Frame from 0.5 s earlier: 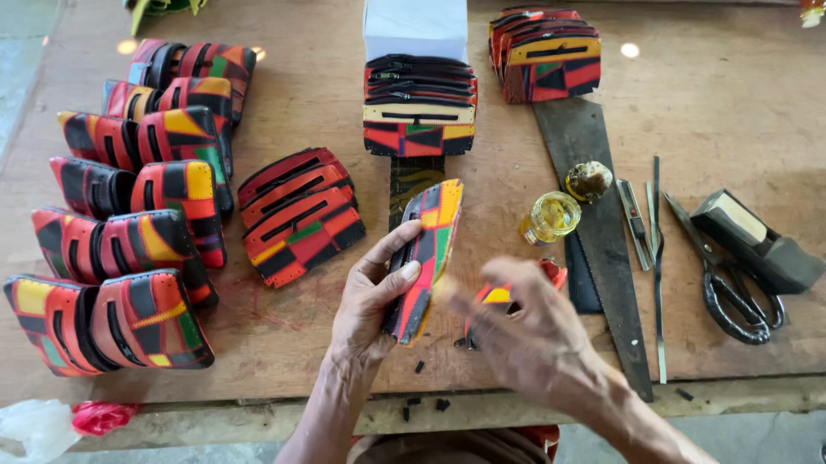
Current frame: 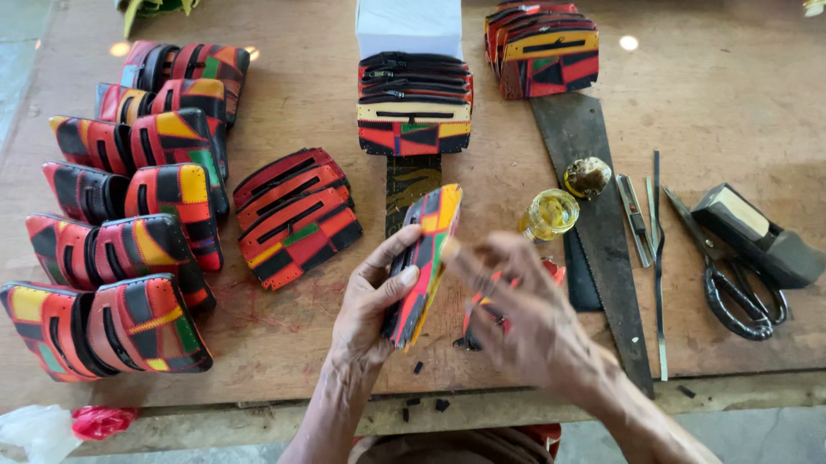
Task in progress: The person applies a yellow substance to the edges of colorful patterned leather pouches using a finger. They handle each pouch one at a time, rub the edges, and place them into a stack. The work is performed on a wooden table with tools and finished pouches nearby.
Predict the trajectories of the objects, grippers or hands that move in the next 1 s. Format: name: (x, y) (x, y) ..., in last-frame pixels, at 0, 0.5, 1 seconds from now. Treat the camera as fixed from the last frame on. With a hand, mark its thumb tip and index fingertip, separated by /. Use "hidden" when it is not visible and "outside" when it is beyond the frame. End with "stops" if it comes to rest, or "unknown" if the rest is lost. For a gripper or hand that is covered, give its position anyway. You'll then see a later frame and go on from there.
colorful patterned leather pouch: (423, 264) (394, 258) (393, 236)
left hand: (416, 272)/(415, 228) (384, 259)/(396, 242) (384, 249)/(396, 232)
right hand: (469, 307)/(451, 251) (568, 259)/(554, 209) (583, 253)/(576, 217)

